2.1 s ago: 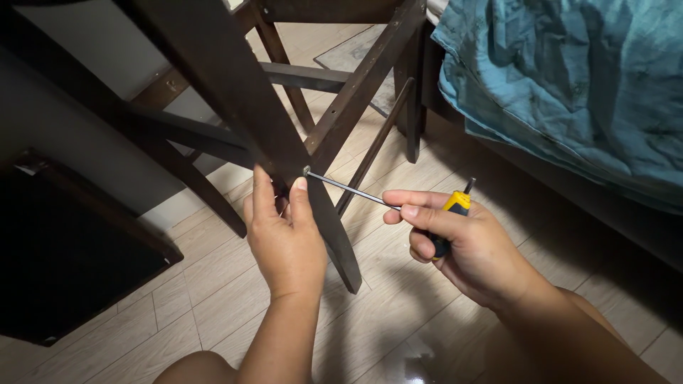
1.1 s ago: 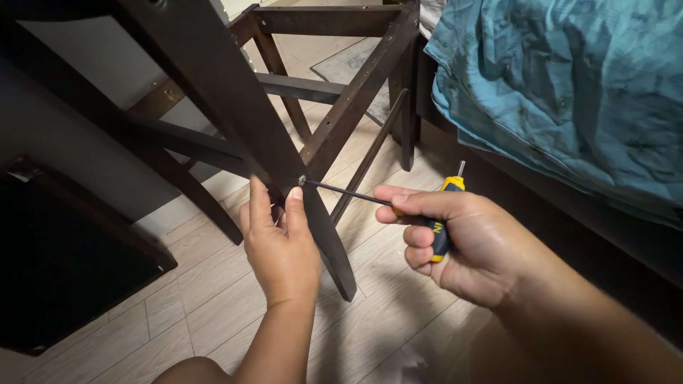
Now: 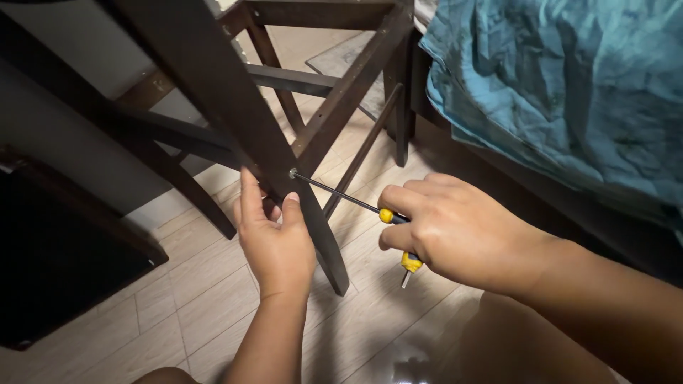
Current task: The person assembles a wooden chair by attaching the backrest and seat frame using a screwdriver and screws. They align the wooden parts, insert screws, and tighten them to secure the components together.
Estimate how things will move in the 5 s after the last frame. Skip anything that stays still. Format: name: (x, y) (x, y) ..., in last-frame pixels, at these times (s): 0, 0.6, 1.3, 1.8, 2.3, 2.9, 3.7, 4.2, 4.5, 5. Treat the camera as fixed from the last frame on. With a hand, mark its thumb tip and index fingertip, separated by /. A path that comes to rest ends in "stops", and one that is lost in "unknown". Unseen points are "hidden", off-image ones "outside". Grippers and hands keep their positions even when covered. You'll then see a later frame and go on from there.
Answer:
yellow and black T-handle hex key: (399, 219) (401, 219) (424, 204) (426, 204) (427, 205) (420, 222) (434, 206) (424, 212) stops
long brass bolt: (292, 174) (293, 178) (298, 168) (301, 177) (305, 173) (305, 175) (309, 167) (307, 166) (308, 172) (307, 173)
left hand: (292, 204)/(247, 163) (340, 191)/(345, 199) (343, 182)/(352, 173) (340, 180)/(347, 178) (339, 181)/(346, 171) (343, 178)/(345, 173) (345, 177)/(347, 171) (340, 172)/(346, 171) (342, 177)/(341, 172) (338, 178)/(342, 169)
right hand: (411, 249)/(398, 245) (419, 246)/(394, 240) (450, 209)/(420, 204) (494, 204)/(472, 168) (472, 223)/(482, 155) (461, 245)/(464, 172) (480, 189)/(473, 157) (441, 199)/(424, 173) (439, 249)/(437, 145) (438, 222)/(425, 208)

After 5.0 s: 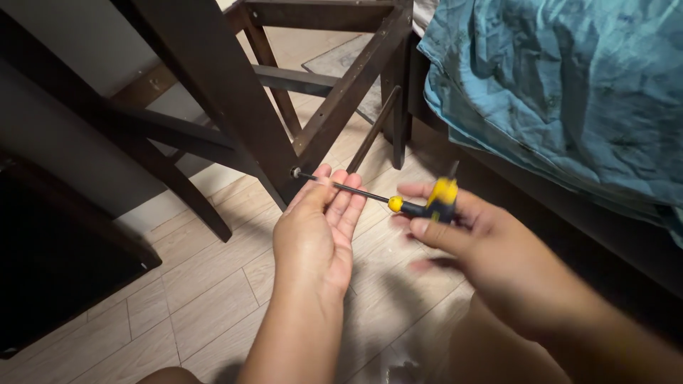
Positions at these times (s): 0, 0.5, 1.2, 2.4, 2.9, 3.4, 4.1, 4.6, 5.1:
yellow and black T-handle hex key: (416, 210) (413, 216) (407, 215) (416, 215) (420, 215) (423, 219) (423, 223) (417, 216) (426, 202)
left hand: (326, 178)/(331, 170) (334, 175)/(329, 166) (331, 174)/(337, 167) (330, 170)/(340, 168) (330, 172)/(343, 169) (327, 173)/(340, 170) (329, 171)/(341, 171) (325, 174)/(336, 169) (209, 173)/(247, 202)
right hand: (426, 222)/(414, 209) (446, 204)/(416, 208) (429, 215)/(412, 207) (452, 217)/(432, 208) (464, 199)/(417, 217) (474, 245)/(441, 183) (467, 251)/(470, 172) (457, 189)/(408, 222) (439, 198)/(435, 182)

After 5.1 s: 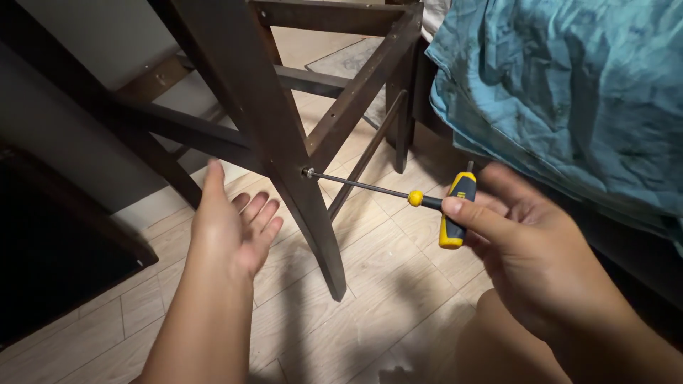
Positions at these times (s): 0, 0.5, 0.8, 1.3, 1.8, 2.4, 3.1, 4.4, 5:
yellow and black T-handle hex key: (435, 204) (442, 204) (440, 188) (428, 211) (442, 183) (428, 204) (424, 228) (464, 194) (330, 195)
long brass bolt: (308, 173) (313, 168) (310, 167) (312, 167) (317, 162) (309, 164) stops
dark wooden chair frame: (261, 107) (269, 101) (263, 98) (263, 97) (267, 91) (266, 97) stops
left hand: (214, 162)/(250, 194) (248, 122)/(273, 145) (244, 127)/(273, 149) (252, 130)/(276, 143) (256, 128)/(283, 150) (242, 120)/(275, 120) (239, 116)/(272, 123) (234, 120)/(268, 123) (233, 116)/(271, 115)
right hand: (451, 201)/(445, 184) (453, 230)/(436, 193) (475, 200)/(469, 173) (440, 252)/(419, 188) (459, 174)/(470, 143) (437, 188)/(426, 179) (394, 292)/(393, 258) (452, 189)/(415, 178) (309, 146)/(308, 155)

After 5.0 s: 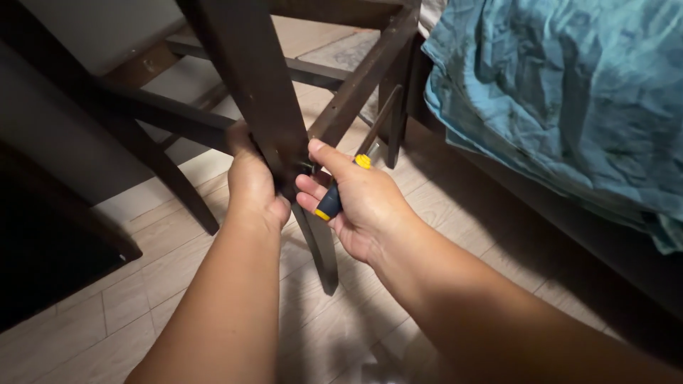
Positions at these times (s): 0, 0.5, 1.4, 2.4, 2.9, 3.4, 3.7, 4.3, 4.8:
yellow and black T-handle hex key: (335, 196) (337, 193) (337, 205) (346, 198) (350, 197) (347, 192) (351, 190) (351, 181) (353, 181)
left hand: (236, 116)/(274, 116) (239, 116)/(274, 118) (238, 115)/(279, 117) (239, 118)/(279, 123) (240, 116)/(280, 119) (244, 119)/(288, 126) (245, 121)/(283, 123) stops
right hand: (316, 148)/(313, 156) (327, 149)/(325, 152) (313, 157)/(314, 177) (326, 147)/(322, 181) (328, 147)/(323, 175) (319, 145)/(321, 166) (309, 157)/(312, 172) (307, 165)/(314, 168) (310, 158)/(319, 170)

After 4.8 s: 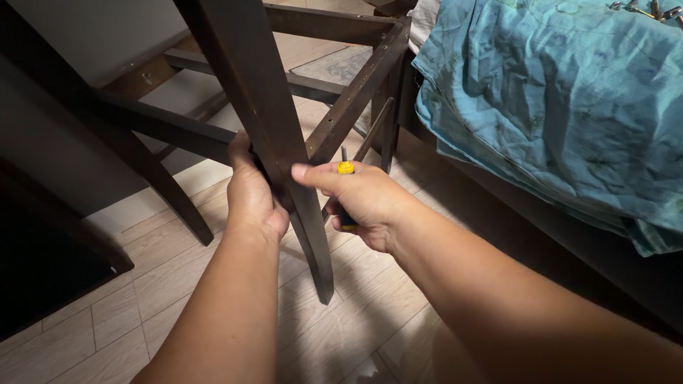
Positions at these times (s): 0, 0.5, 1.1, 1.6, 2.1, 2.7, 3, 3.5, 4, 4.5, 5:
yellow and black T-handle hex key: (346, 192) (345, 203) (349, 186) (348, 202) (343, 191) (349, 203) (359, 207) (366, 208) (366, 208) (366, 215) (370, 219)
long brass bolt: (309, 176) (309, 177) (309, 176) (310, 176) (309, 173) (307, 176) (311, 177) (324, 174) stops
dark wooden chair frame: (268, 110) (266, 111) (269, 108) (266, 106) (269, 106) (265, 107) (265, 106) (271, 111) (278, 120) (286, 125) (282, 131)
right hand: (304, 170)/(313, 182) (309, 164)/(323, 186) (307, 172)/(318, 173) (314, 160)/(317, 184) (303, 177)/(310, 182) (317, 181)/(323, 188) (330, 180)/(332, 187) (345, 180)/(347, 187) (344, 179)/(344, 186) (344, 185)/(344, 190) (346, 185)/(346, 191)

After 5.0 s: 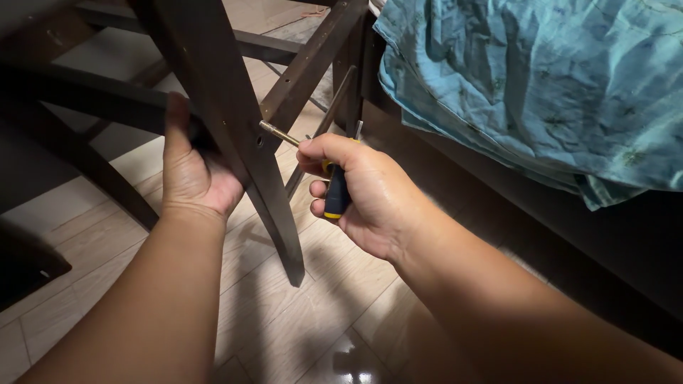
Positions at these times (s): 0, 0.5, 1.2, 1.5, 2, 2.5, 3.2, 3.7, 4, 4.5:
yellow and black T-handle hex key: (337, 186) (346, 188) (483, 107) (605, 98) outside outside (462, 77) (253, 92) (247, 102) (246, 100)
long brass bolt: (282, 134) (294, 121) (407, 50) (526, 7) outside outside hidden hidden hidden hidden
dark wooden chair frame: (222, 74) (229, 58) (179, 63) (179, 63) (179, 63) (179, 63) (179, 63) (187, 34) (210, 35) (206, 32)
left hand: (170, 94)/(211, 89) (176, 89)/(238, 96) (413, 86)/(413, 87) (555, 17)/(541, 33) outside (666, 10)/outside (218, 88)/(206, 86) (203, 95)/(229, 99) (220, 98)/(244, 100) (205, 79)/(238, 96)
right hand: (308, 146)/(308, 154) (312, 145)/(317, 148) (416, 95)/(424, 92) (530, 90)/(545, 55) outside outside (399, 73)/(394, 37) (176, 120)/(214, 38) (181, 111)/(220, 69) (181, 121)/(214, 78)

